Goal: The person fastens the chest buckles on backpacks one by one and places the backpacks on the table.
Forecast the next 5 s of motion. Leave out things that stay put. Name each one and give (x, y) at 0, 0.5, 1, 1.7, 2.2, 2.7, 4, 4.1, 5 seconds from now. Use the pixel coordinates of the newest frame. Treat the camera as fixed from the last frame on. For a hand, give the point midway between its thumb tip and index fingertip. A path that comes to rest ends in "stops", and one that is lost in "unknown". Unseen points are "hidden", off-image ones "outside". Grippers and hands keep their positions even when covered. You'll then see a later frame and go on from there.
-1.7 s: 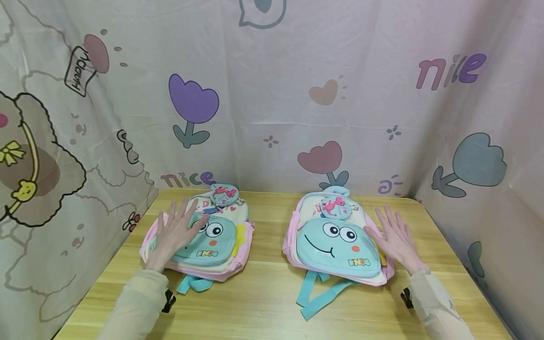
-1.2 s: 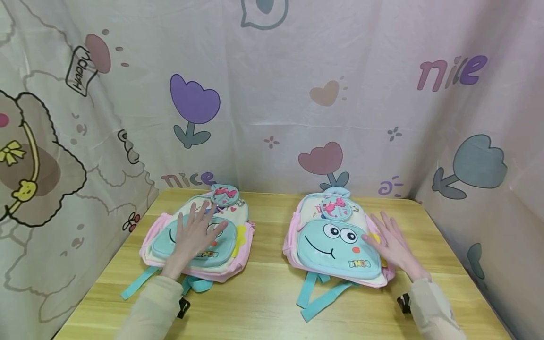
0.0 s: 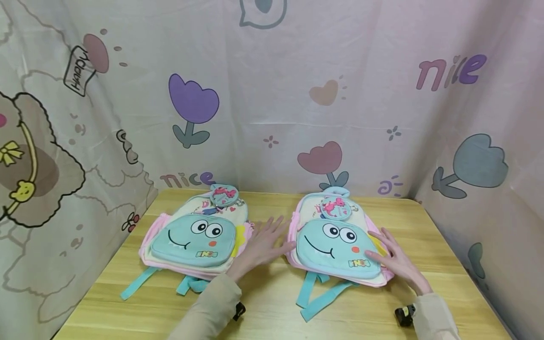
pink and teal cartoon backpack: (337, 239) (337, 239) (338, 238) (339, 232) (337, 223) (337, 216) (331, 211) (328, 212) (312, 213)
left hand: (288, 233) (298, 241) (299, 243) (297, 240) (299, 238) (303, 234) (308, 200) unknown
right hand: (365, 245) (367, 248) (370, 245) (381, 230) (380, 211) (373, 193) (340, 169) (336, 171) (317, 180)

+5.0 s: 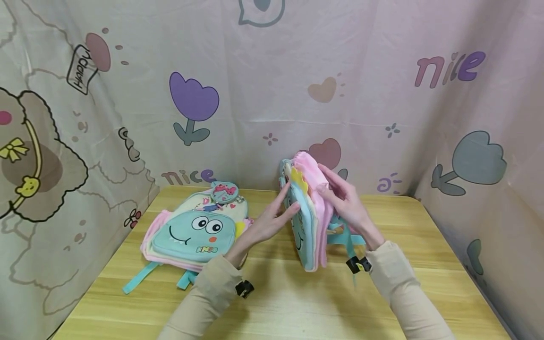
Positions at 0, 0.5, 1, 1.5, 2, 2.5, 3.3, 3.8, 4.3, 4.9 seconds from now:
pink and teal cartoon backpack: (309, 210) (304, 211) (298, 214) (291, 217) (295, 220) (315, 225) (329, 233) stops
left hand: (290, 191) (286, 186) (280, 181) (270, 183) (265, 191) (281, 200) (285, 226) (287, 231) (308, 229) (337, 251)
right hand: (315, 177) (305, 187) (298, 203) (298, 218) (310, 231) (325, 234) (346, 235) (354, 233) (353, 237) (353, 240)

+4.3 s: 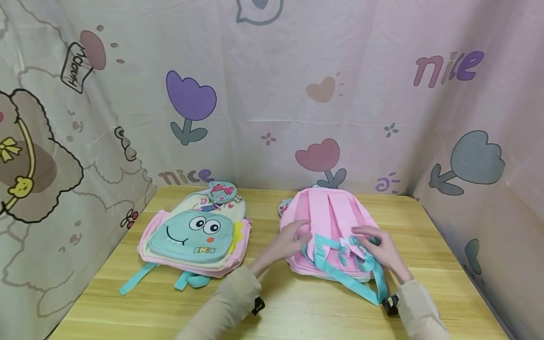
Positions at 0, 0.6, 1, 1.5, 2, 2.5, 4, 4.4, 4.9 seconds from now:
left hand: (307, 229) (336, 251) (328, 251) (328, 250) (329, 250) (322, 237) (320, 238) (323, 241) (324, 242)
right hand: (352, 237) (351, 240) (348, 243) (343, 246) (343, 248) (343, 242) stops

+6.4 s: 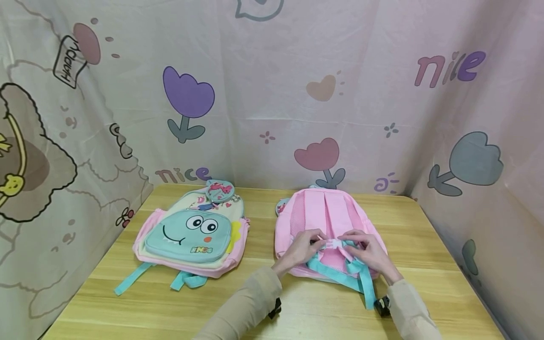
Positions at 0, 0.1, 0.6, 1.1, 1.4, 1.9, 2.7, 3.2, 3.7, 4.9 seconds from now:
left hand: (323, 244) (323, 244) (325, 243) (325, 242) (326, 243) (327, 244) (326, 242) (317, 243) (304, 240) (232, 220)
right hand: (338, 246) (339, 245) (338, 245) (339, 246) (339, 247) (337, 247) (339, 245) (340, 238) (326, 230) (278, 228)

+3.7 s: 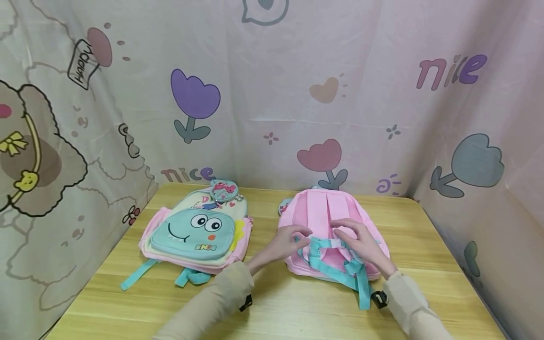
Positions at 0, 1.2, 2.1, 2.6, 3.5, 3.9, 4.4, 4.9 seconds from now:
pink and teal cartoon backpack: (201, 231) (201, 231) (201, 231) (201, 231) (207, 231) (208, 231) (211, 227) (214, 224)
left hand: (306, 239) (236, 218) (189, 221) (177, 234) (180, 239) (183, 239) (185, 237) (189, 233)
right hand: (328, 229) (280, 227) (243, 237) (232, 247) (232, 250) (236, 249) (238, 241) (241, 230)

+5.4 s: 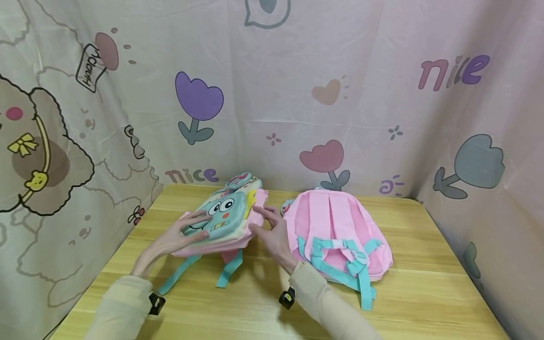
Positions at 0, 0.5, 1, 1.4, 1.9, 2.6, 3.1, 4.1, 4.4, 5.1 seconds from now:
pink and teal cartoon backpack: (221, 220) (226, 215) (231, 211) (230, 206) (228, 202) (222, 201) (220, 202) (217, 202) (214, 200) (207, 201)
left hand: (202, 228) (212, 221) (217, 207) (216, 197) (211, 183) (210, 163) (208, 166) (203, 173) (189, 171) (164, 188)
right hand: (245, 217) (245, 206) (243, 193) (238, 182) (231, 173) (226, 170) (222, 170) (226, 191) (228, 198) (228, 213)

